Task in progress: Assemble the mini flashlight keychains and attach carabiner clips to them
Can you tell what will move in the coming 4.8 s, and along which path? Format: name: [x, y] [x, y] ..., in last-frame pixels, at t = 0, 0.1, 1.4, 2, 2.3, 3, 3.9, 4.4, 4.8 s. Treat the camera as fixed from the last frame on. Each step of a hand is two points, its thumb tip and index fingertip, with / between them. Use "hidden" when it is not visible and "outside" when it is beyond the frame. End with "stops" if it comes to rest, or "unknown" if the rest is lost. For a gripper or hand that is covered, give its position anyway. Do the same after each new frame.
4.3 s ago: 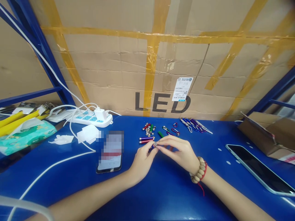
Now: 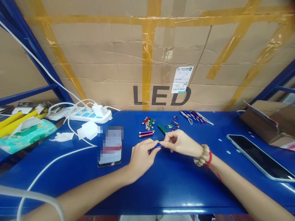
blue mini flashlight body: [154, 148] [154, 146] [152, 146] [151, 144] [152, 144] [151, 138] [154, 145] [154, 145] [150, 142]
small flashlight end cap with ring: [159, 145] [160, 142] [157, 141] [155, 140] [157, 140] [158, 133] [159, 142] [157, 142] [155, 137]
left hand: [159, 147]/[161, 146] [159, 145]/[161, 143] [157, 143]/[159, 143] [156, 142]/[158, 144] [158, 143]/[159, 144] [151, 136]/[157, 138] [155, 145]/[160, 143] [154, 146]/[158, 145] [155, 140]/[157, 140]
right hand: [158, 145]/[165, 148] [159, 143]/[165, 146] [158, 127]/[156, 123] [157, 126]/[156, 126] [155, 126]/[157, 128] [156, 135]/[156, 132] [156, 144]/[164, 144] [152, 147]/[162, 146] [153, 136]/[159, 140]

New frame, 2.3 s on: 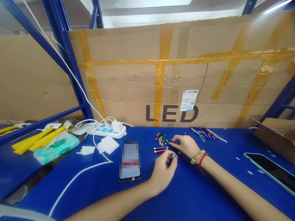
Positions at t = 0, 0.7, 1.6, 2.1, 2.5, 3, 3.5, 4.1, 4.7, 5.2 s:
blue mini flashlight body: [170, 160] [168, 153] [173, 160] [172, 160] [169, 157] [169, 157] [174, 165] [171, 160] [168, 161] [169, 162]
small flashlight end cap with ring: [174, 155] [176, 148] [178, 157] [176, 157] [173, 152] [174, 151] [181, 159] [176, 153] [168, 153] [168, 155]
left hand: [176, 158]/[177, 160] [169, 151]/[173, 153] [174, 160]/[178, 158] [172, 161]/[176, 161] [173, 155]/[175, 155] [174, 156]/[174, 155] [181, 162]/[181, 163] [180, 156]/[173, 167] [179, 156]/[172, 173] [178, 158]/[173, 179]
right hand: [169, 142]/[171, 144] [175, 150]/[173, 148] [176, 158]/[182, 159] [173, 161]/[181, 161] [172, 151]/[177, 155] [185, 131]/[181, 135] [191, 140]/[188, 139] [188, 139]/[187, 140] [189, 137]/[187, 136] [200, 131]/[195, 128]

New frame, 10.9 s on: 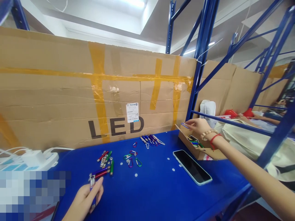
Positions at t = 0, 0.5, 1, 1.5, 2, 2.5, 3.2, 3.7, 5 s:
blue mini flashlight body: [93, 189] [85, 188] [86, 196] [89, 196] [91, 194] [89, 193] [90, 197] [96, 199] [89, 186]
small flashlight end cap with ring: [92, 177] [85, 178] [87, 186] [90, 185] [95, 183] [93, 184] [98, 192] [101, 194] [100, 187]
blue carabiner clip: [185, 125] [97, 175] [93, 184] [97, 180] [92, 195] [90, 193] [94, 193] [93, 185] [94, 183]
left hand: [107, 178]/[96, 200] [96, 174]/[107, 188] [101, 181]/[98, 201] [102, 181]/[104, 200] [104, 184]/[102, 204] [102, 185]/[100, 199] [101, 190]/[91, 209] [105, 202]/[101, 203] [99, 181]/[95, 196]
right hand: [184, 125]/[185, 127] [100, 176]/[101, 174] [103, 181]/[100, 173] [101, 184]/[96, 184] [102, 192]/[97, 195] [103, 192]/[96, 195] [98, 195]/[105, 201] [104, 186]/[102, 187] [102, 190]/[103, 194]

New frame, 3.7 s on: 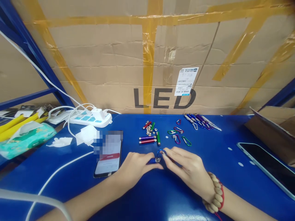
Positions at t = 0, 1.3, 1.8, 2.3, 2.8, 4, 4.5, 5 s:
blue mini flashlight body: [151, 161] [144, 149] [146, 151] [145, 150] [146, 153] [157, 160] stops
small flashlight end cap with ring: [158, 160] [158, 154] [161, 154] [161, 156] [159, 153] [164, 160] [163, 160] [164, 156]
blue carabiner clip: [160, 153] [159, 151] [161, 151] [165, 143] stops
left hand: [161, 167]/[154, 165] [154, 148]/[150, 158] [158, 153]/[160, 151] [156, 147]/[156, 158] [156, 151]/[153, 166] [159, 162]/[164, 163] [159, 162]/[161, 162] [160, 159]/[162, 159]
right hand: [166, 156]/[160, 155] [163, 159]/[160, 161] [165, 156]/[160, 156] [170, 146]/[164, 142] [162, 154]/[161, 152] [165, 158]/[162, 160] [161, 162]/[160, 159] [165, 156]/[165, 160]

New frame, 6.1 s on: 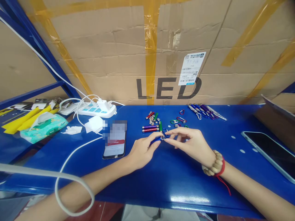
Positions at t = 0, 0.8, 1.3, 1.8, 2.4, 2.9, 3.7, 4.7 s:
blue mini flashlight body: [156, 140] [151, 137] [150, 132] [149, 135] [148, 139] [151, 141] [151, 138] [148, 139]
small flashlight end cap with ring: [162, 138] [156, 132] [153, 129] [151, 131] [149, 133] [153, 137] [156, 134] [149, 131]
blue carabiner clip: [165, 131] [167, 132] [168, 136] [163, 143] [162, 143] [162, 142] [162, 140] [163, 137]
left hand: [159, 141]/[163, 136] [156, 135]/[157, 134] [153, 132]/[154, 138] unknown
right hand: [166, 141]/[166, 136] [169, 138]/[168, 137] [174, 139]/[173, 140] [166, 145]/[165, 144] [163, 148]/[157, 141] [164, 145]/[161, 146] [165, 144]/[159, 139] [166, 142]/[160, 137]

